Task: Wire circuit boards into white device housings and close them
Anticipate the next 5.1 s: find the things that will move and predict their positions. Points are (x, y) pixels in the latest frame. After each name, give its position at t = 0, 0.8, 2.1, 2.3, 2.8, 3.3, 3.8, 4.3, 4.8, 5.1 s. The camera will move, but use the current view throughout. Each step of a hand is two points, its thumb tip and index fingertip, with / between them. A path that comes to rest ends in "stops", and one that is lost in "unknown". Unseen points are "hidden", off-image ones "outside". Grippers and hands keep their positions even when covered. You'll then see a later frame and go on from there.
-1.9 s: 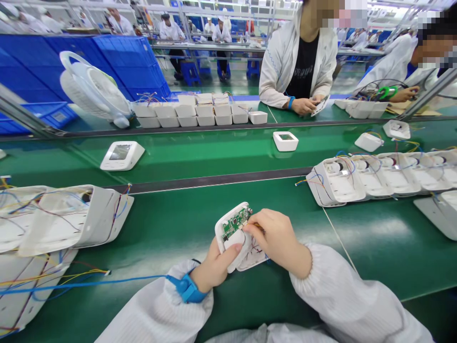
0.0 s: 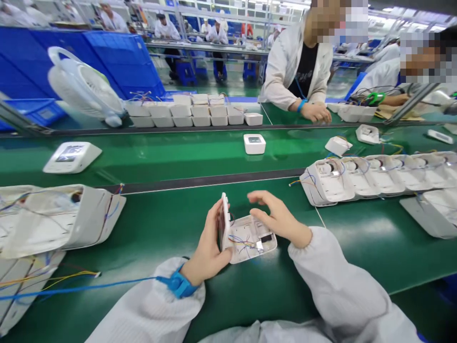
white front cover with display and circuit board: (225, 222) (219, 227) (225, 224) (225, 224) (227, 224) (236, 228) (254, 243) (257, 243) (245, 238) (242, 236)
white housing base with wires: (252, 238) (252, 238) (252, 238) (252, 238) (252, 238) (252, 238) (260, 249) (258, 253) (248, 246) (244, 231)
left hand: (238, 244)/(223, 201) (219, 252)/(230, 215) (228, 247)/(235, 214) (227, 246)/(235, 213) (230, 250)/(235, 212) (244, 254)/(236, 211) (247, 267)/(261, 227) (257, 284)/(256, 220) (242, 236)/(237, 208) (234, 227)/(241, 218)
right hand: (249, 214)/(247, 200) (238, 229)/(240, 231) (248, 221)/(248, 221) (244, 271)/(243, 252) (244, 246)/(245, 254) (248, 232)/(249, 235) (260, 226)/(253, 230) (243, 210)/(239, 209) (244, 212)/(243, 205) (243, 218)/(241, 203)

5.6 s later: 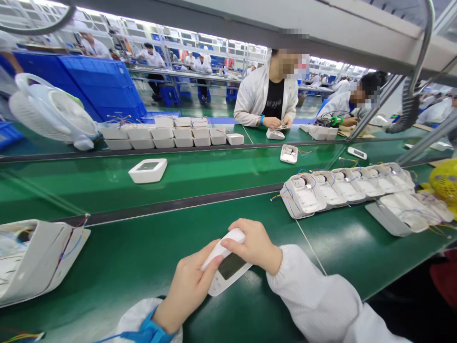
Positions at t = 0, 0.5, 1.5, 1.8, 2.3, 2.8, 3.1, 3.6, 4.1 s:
white front cover with display and circuit board: (228, 263) (178, 275) hidden hidden hidden (181, 225) (189, 177) (190, 159) (190, 159)
white housing base with wires: (228, 255) (205, 256) (128, 285) (119, 294) (96, 301) (200, 223) (195, 181) (191, 164) (191, 164)
white housing base with wires: (288, 153) (288, 153) (288, 153) (288, 153) (288, 153) (288, 153) (288, 153) (237, 162) (226, 210)
left hand: (219, 258)/(226, 241) (211, 245)/(219, 237) (220, 267)/(199, 226) (221, 264)/(199, 235) (218, 259)/(197, 226) (227, 262)/(230, 249) (225, 260)/(229, 249) (226, 259)/(229, 249) (203, 232)/(193, 214)
right hand: (220, 243)/(229, 233) (225, 238)/(226, 228) (222, 254)/(218, 233) (219, 255)/(214, 239) (222, 249)/(218, 231) (246, 201)/(243, 205) (228, 178)/(226, 179) (241, 174)/(242, 171) (224, 232)/(229, 232)

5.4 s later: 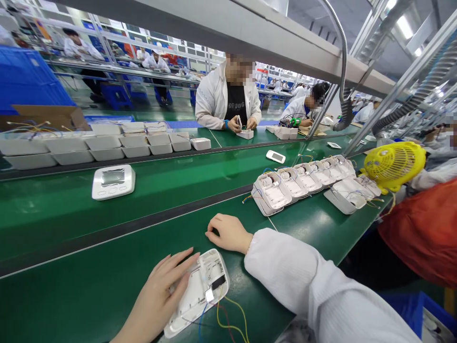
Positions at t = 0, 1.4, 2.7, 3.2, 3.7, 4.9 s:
white front cover with display and circuit board: (276, 157) (276, 157) (276, 157) (276, 157) (276, 157) (221, 169)
left hand: (188, 273)/(199, 257) (187, 272)/(197, 257) (180, 275)/(184, 259) unknown
right hand: (207, 234)/(210, 233) (210, 233)/(209, 233) (209, 233)/(210, 232) (210, 232)/(210, 231) (209, 232)/(210, 231) (217, 180)/(225, 170)

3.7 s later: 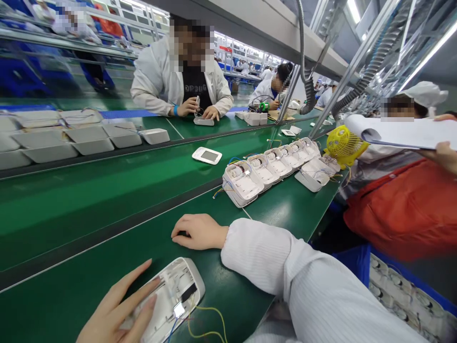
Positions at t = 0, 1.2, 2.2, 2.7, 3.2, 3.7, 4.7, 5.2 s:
white housing base with wires: (164, 303) (163, 311) (171, 317) stops
white front cover with display and circuit board: (207, 155) (181, 165) (39, 342) outside outside outside outside outside
left hand: (153, 300)/(164, 279) (144, 289)/(155, 278) (90, 332)/(120, 278) outside/(119, 274) outside/(129, 280) outside/(136, 291) (116, 336)/(137, 285) (132, 327)/(141, 283)
right hand: (173, 239)/(174, 238) (180, 177)/(188, 165) (149, 267)/(152, 263) (213, 331)/(209, 322) (133, 308)/(136, 314) (129, 338)/outside (154, 272)/(156, 277) (135, 296)/(151, 296)

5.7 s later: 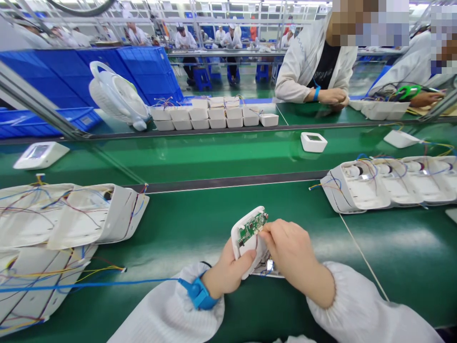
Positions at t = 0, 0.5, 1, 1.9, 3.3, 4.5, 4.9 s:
white front cover with display and circuit board: (249, 239) (250, 245) (250, 246) (250, 246) (243, 229) (241, 229) (247, 230)
left hand: (257, 249)/(258, 222) (254, 253)/(259, 235) (252, 253)/(258, 233) (250, 252)/(256, 232) (250, 258)/(248, 208) (242, 257)/(250, 218) (248, 256)/(254, 215)
right hand: (263, 230)/(265, 237) (262, 233)/(258, 209) (263, 233)/(259, 211) (257, 238)/(260, 210) (266, 240)/(267, 242) (255, 229)/(254, 234) (253, 228)/(255, 234)

